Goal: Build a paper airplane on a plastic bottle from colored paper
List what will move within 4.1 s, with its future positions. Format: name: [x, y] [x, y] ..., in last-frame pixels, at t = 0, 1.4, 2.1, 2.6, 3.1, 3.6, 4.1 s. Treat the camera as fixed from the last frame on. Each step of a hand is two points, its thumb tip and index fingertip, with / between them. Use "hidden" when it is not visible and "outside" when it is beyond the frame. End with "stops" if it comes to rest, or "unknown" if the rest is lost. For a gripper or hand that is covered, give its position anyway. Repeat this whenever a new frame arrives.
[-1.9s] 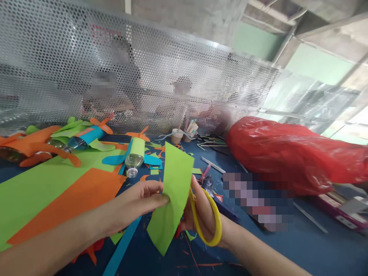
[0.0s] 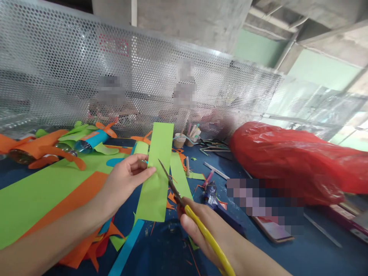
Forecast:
yellow and red handled scissors: [185, 207] [186, 205] [187, 205] [186, 205] [199, 217] [198, 214] [197, 212]
light green paper strip: [157, 172] [157, 168] [157, 168] [157, 168] [161, 178] stops
left hand: [157, 167]/[151, 160] [156, 164]/[150, 156] [156, 164]/[150, 156] [158, 166]/[156, 162] [165, 175]/[166, 175] stops
right hand: [176, 215]/[182, 226] [180, 214]/[178, 219] [179, 213]/[186, 223] [180, 217]/[184, 222] [191, 221]/[183, 227] [189, 220]/[180, 223] [188, 221]/[182, 224]

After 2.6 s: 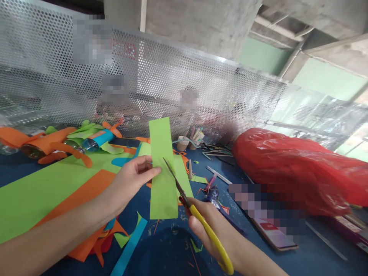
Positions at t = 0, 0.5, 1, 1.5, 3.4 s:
yellow and red handled scissors: [190, 206] [204, 219] [203, 215] [202, 214] hidden
light green paper strip: [163, 169] [166, 179] [166, 179] [167, 179] [174, 187]
left hand: [164, 167]/[161, 164] [171, 177]/[172, 176] [171, 178]/[172, 175] [170, 177]/[172, 175] [174, 176]/[174, 176]
right hand: [186, 217]/[187, 224] [196, 221]/[186, 228] stops

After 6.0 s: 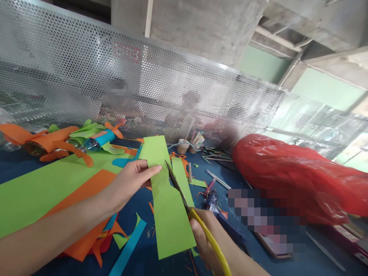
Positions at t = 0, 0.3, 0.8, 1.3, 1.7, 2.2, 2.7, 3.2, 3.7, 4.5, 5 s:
yellow and red handled scissors: [190, 211] [189, 212] [190, 211] [191, 212] [192, 213] [192, 213] [192, 212] [192, 212] [189, 215] [187, 218] [187, 217]
light green paper strip: [165, 192] [164, 191] [170, 199] [172, 202] [172, 203] [172, 203] [173, 203] [171, 202] [160, 203] [165, 210] [165, 211]
left hand: [168, 166]/[168, 171] [166, 167]/[166, 171] [170, 176]/[168, 187] [174, 178]/[171, 193] [175, 179]/[176, 190] [175, 179]/[177, 188] [172, 179]/[176, 187] [174, 178]/[176, 184] [169, 173]/[171, 177] [173, 177]/[171, 190] [172, 180]/[170, 194]
right hand: [186, 218]/[189, 237] [183, 219]/[184, 239] [189, 227]/[170, 218] [192, 223]/[171, 213] [193, 223]/[174, 221] [195, 219]/[176, 217] [196, 213]/[179, 229] [195, 213]/[186, 236] [188, 212]/[189, 239] [191, 227]/[181, 242] [191, 224]/[181, 244]

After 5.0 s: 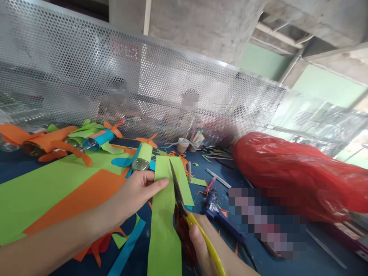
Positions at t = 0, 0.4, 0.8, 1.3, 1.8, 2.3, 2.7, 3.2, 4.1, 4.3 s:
light green paper strip: [164, 210] [165, 210] [163, 210] [150, 208] [135, 190] [149, 178] [151, 165] [126, 189] [126, 195] [126, 195]
left hand: [171, 179]/[169, 193] [172, 178]/[173, 191] [172, 178]/[171, 191] [169, 175]/[169, 187] [161, 174]/[160, 178] [170, 194]/[157, 205] [164, 173]/[157, 187] [164, 175]/[157, 195] [170, 180]/[160, 203] [169, 181]/[159, 204]
right hand: [190, 223]/[180, 243] [190, 221]/[184, 240] [190, 219]/[189, 241] [189, 214]/[189, 239] [183, 209]/[190, 235] [183, 197]/[188, 230] [194, 209]/[190, 238] [195, 230]/[177, 246] [195, 224]/[178, 238] [193, 223]/[177, 238]

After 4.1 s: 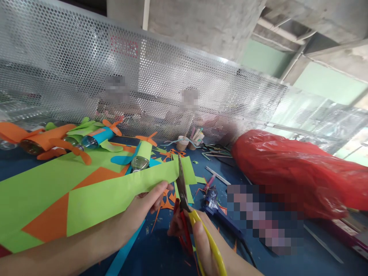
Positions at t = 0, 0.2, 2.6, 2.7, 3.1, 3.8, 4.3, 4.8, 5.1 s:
light green paper strip: [125, 192] [125, 192] [142, 148] [142, 148] [140, 148] [140, 148] [144, 150] stops
left hand: [170, 178]/[159, 201] [168, 179]/[158, 201] [153, 157]/[144, 168] [154, 156]/[143, 168] [153, 156]/[145, 167] [155, 160]/[147, 170] [159, 165]/[151, 176] [161, 165]/[155, 176] [161, 164]/[154, 175]

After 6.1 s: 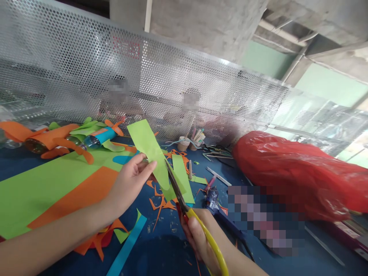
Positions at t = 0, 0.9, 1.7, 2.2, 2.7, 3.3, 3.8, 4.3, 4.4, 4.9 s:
light green paper strip: [151, 153] [159, 159] [159, 161] [160, 160] [162, 160] [160, 160] [165, 165] stops
left hand: [159, 162]/[154, 164] [166, 171]/[162, 170] [165, 170]/[161, 170] [161, 166]/[156, 156] [159, 163]/[156, 153] [159, 159]/[155, 152] [165, 169]/[161, 155] [165, 168]/[159, 154] [166, 169]/[159, 153] [164, 167]/[157, 151]
right hand: [186, 215]/[190, 237] [191, 217]/[180, 236] [193, 217]/[188, 235] [191, 215]/[192, 234] [189, 217]/[193, 237] [187, 226]/[191, 238] [191, 234]/[181, 241] [191, 225]/[186, 241] [191, 225]/[187, 242] [190, 227]/[189, 240]

